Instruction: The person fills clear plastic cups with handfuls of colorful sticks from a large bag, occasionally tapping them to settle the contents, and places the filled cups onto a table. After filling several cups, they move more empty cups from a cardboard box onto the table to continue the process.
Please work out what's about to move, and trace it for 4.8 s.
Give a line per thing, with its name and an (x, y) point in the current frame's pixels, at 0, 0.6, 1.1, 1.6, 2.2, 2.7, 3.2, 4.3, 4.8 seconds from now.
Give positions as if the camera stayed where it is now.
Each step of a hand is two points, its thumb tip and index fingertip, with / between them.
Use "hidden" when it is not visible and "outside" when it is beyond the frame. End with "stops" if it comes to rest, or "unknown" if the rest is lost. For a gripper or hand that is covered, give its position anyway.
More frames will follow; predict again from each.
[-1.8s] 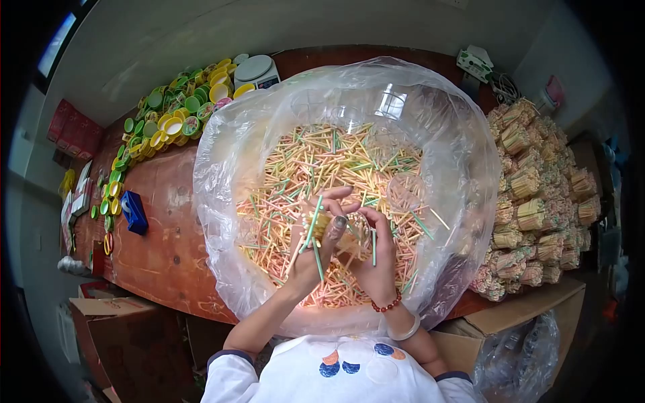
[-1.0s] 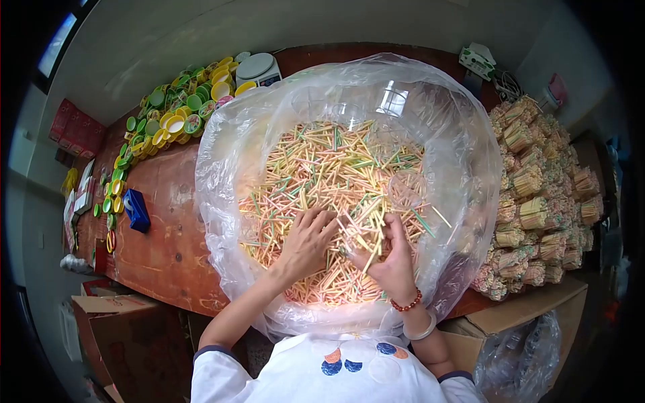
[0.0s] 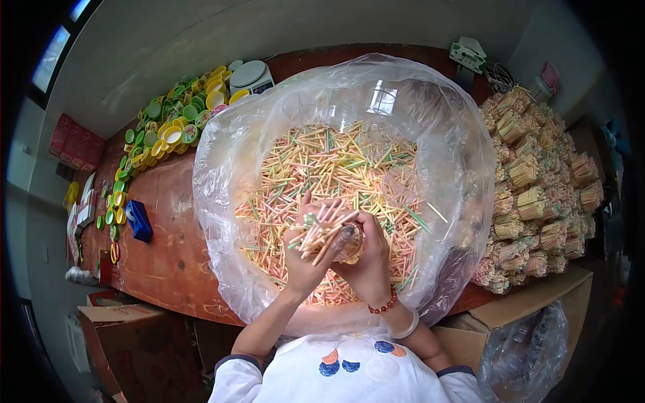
clear plastic cup: (346, 243) (338, 244) (340, 238) (342, 243) (349, 240) (350, 243) (349, 242) (366, 243) (368, 247)
left hand: (342, 238)/(335, 205) (323, 235)/(336, 202) (330, 254)/(322, 207) (311, 255)/(321, 234) (338, 261)/(357, 242) (319, 259)/(327, 244) (338, 260)/(342, 229) (332, 262)/(341, 248) (341, 253)/(340, 243)
right hand: (324, 255)/(347, 216) (325, 249)/(342, 213) (328, 247)/(347, 211) (329, 254)/(351, 214) (336, 252)/(361, 207) (330, 254)/(359, 208) (335, 254)/(359, 208) (364, 241)/(363, 226) (360, 245)/(357, 234)

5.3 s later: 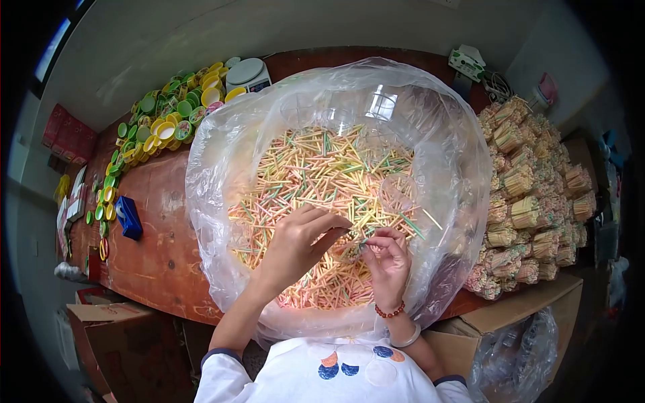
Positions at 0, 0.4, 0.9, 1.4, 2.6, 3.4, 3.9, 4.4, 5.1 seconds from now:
clear plastic cup: (365, 249) (366, 252) (362, 255) (349, 244) (374, 269) (587, 227) (591, 225) (586, 223) hidden
left hand: (342, 232)/(346, 225) (344, 240)/(347, 229) (339, 256)/(336, 245) (351, 245)/(358, 229) (365, 301)/(374, 243) (268, 222)/(258, 183) (297, 226)/(295, 197) (295, 226)/(297, 201) (272, 241)/(272, 202)
right hand: (362, 251)/(365, 242) (363, 253)/(368, 245) (362, 256)/(367, 247) (348, 258)/(376, 224) (356, 285)/(388, 240) (586, 219)/(596, 224) (588, 218)/(598, 224) (583, 217)/(593, 220) (485, 214)/(497, 190)

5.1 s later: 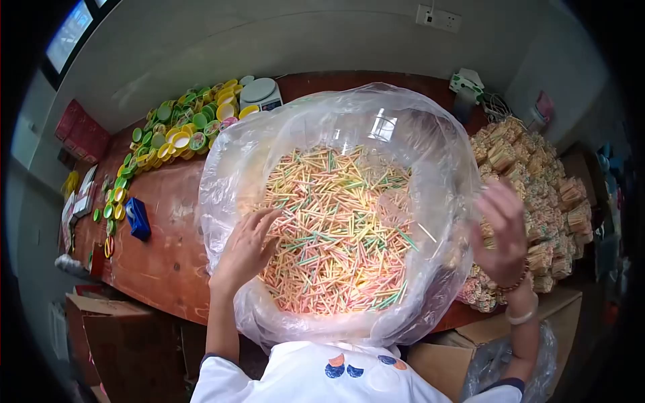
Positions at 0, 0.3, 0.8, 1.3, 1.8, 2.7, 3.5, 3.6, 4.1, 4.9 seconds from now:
clear plastic cup: hidden (240, 239) (329, 255) (346, 254) (343, 261) (341, 255) (375, 249) (369, 252) (366, 255) (360, 257)
handful of colorful sticks: hidden hidden hidden hidden (266, 244) (315, 239) (375, 242) (370, 243) hidden hidden
handful of colorful sticks: hidden hidden hidden hidden hidden hidden hidden hidden (303, 260) (304, 234)
left hand: (277, 246)/(279, 211) (243, 253)/(233, 220) (242, 275)/(232, 275) (247, 261)/(266, 230) (264, 243)/(272, 222) (339, 246)/(318, 207) (306, 286)/(318, 234) (304, 286)/(327, 235) (302, 275)/(302, 246) (345, 240)/(337, 221)
right hand: (472, 221)/(478, 197) (324, 246)/(314, 215) (311, 273)/(327, 241) (359, 247)/(343, 234) (339, 264)/(338, 240) (321, 264)/(334, 232) (342, 263)/(362, 231) (343, 270)/(360, 239) (360, 265)/(368, 235) (342, 270)/(364, 237)

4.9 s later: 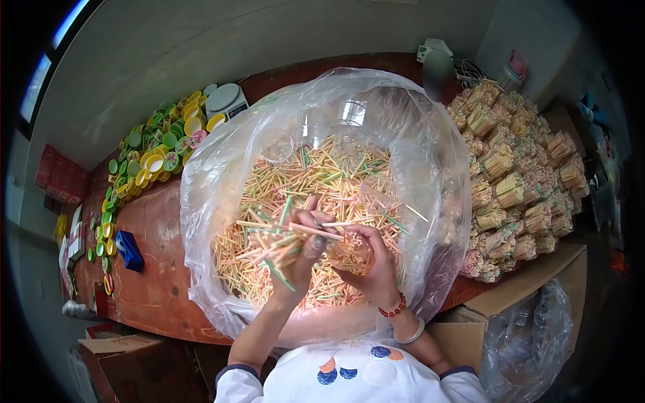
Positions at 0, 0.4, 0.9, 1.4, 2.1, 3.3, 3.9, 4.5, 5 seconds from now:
clear plastic cup: (350, 252) (346, 258) (341, 255) (330, 252) (349, 244) (351, 255) (355, 256) stops
handful of colorful sticks: (283, 242) (329, 235) hidden hidden hidden hidden hidden hidden hidden
left hand: (327, 241)/(316, 222) (346, 251)/(339, 225) (349, 235)/(338, 198) (317, 249)/(323, 234) (303, 233)/(292, 197) (335, 250)/(344, 237) (354, 271)/(360, 260) (348, 275)/(355, 252) (329, 241)/(331, 231)
right hand: (334, 268)/(350, 231) (331, 271)/(346, 234) (327, 264)/(348, 223) (311, 262)/(334, 221) (329, 258)/(357, 213) (332, 266)/(357, 221) (333, 268)/(359, 218) (333, 269)/(364, 219) (332, 272)/(359, 223)

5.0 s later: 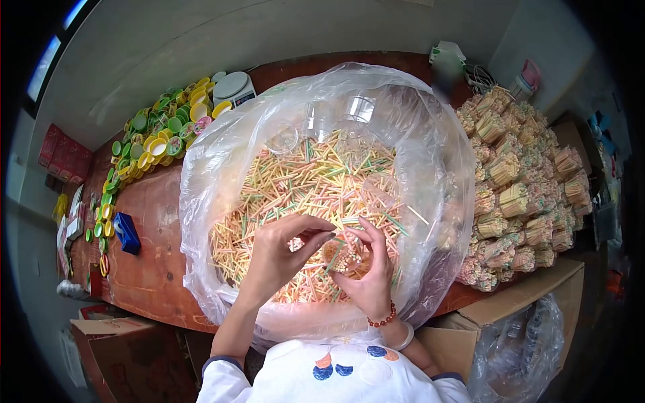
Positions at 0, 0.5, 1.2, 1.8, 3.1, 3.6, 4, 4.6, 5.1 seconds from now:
clear plastic cup: (351, 257) (349, 260) (353, 277) (554, 109) hidden hidden hidden hidden hidden
clear plastic cup: (381, 190) (381, 190) (381, 190) (381, 190) (386, 226) (402, 231) (389, 231) (352, 243) (350, 234)
handful of colorful sticks: hidden hidden hidden hidden hidden hidden (321, 216) (326, 216) (346, 230)
left hand: (327, 237)/(330, 226) (341, 269)/(345, 233) (353, 249)/(368, 218) (292, 235)/(283, 198) (315, 270)/(329, 224) (352, 220)/(364, 203) (336, 228)/(338, 213) (358, 225)/(346, 194) (305, 219)/(302, 177)
right hand: (328, 269)/(360, 221) (329, 270)/(360, 222) (336, 291)/(366, 232) (544, 105)/(559, 100) (367, 243)/(388, 203) (388, 241)/(414, 210) (371, 243)/(396, 206) (330, 253)/(350, 213) (328, 245)/(340, 215)

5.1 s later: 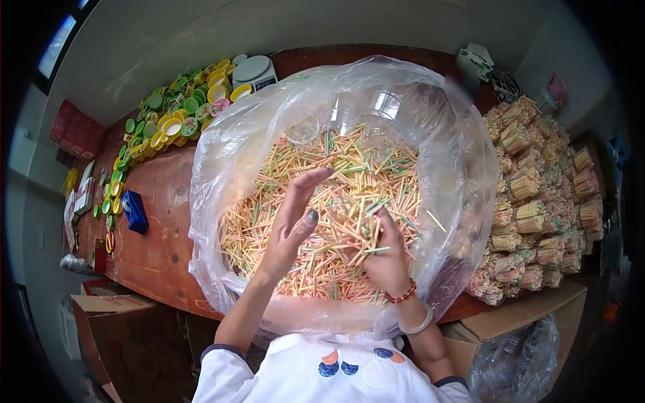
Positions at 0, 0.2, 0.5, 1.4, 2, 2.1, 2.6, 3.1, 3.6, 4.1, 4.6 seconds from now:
clear plastic cup: (365, 234) (379, 219) (370, 220) (358, 231) (359, 230) (366, 225) (401, 227) (372, 234) (352, 242) (358, 241) (352, 235)
handful of colorful sticks: (361, 230) (377, 217) hidden hidden hidden hidden hidden hidden hidden hidden hidden
handful of colorful sticks: hidden hidden hidden (303, 198) (351, 220) hidden hidden hidden hidden hidden hidden
handful of colorful sticks: hidden hidden hidden hidden hidden hidden hidden (295, 252) (299, 203) (328, 226) (342, 230)
left hand: (322, 217)/(322, 171) (306, 281)/(334, 233) (324, 271)/(353, 229) (308, 195)/(326, 191) (350, 232)/(360, 182) (328, 225)/(329, 173) (288, 282)/(317, 238) (293, 269)/(299, 238) (308, 218)/(318, 194) (347, 233)/(346, 215) (341, 221)/(355, 204)
right hand: (341, 243)/(356, 213) (357, 231)/(374, 200) (359, 239)/(372, 201) (341, 254)/(355, 207) (339, 247)/(358, 204) (352, 238)/(370, 196) (380, 242)/(400, 199) (367, 248)/(368, 201) (334, 258)/(358, 220) (337, 253)/(361, 216) (335, 252)/(356, 216)

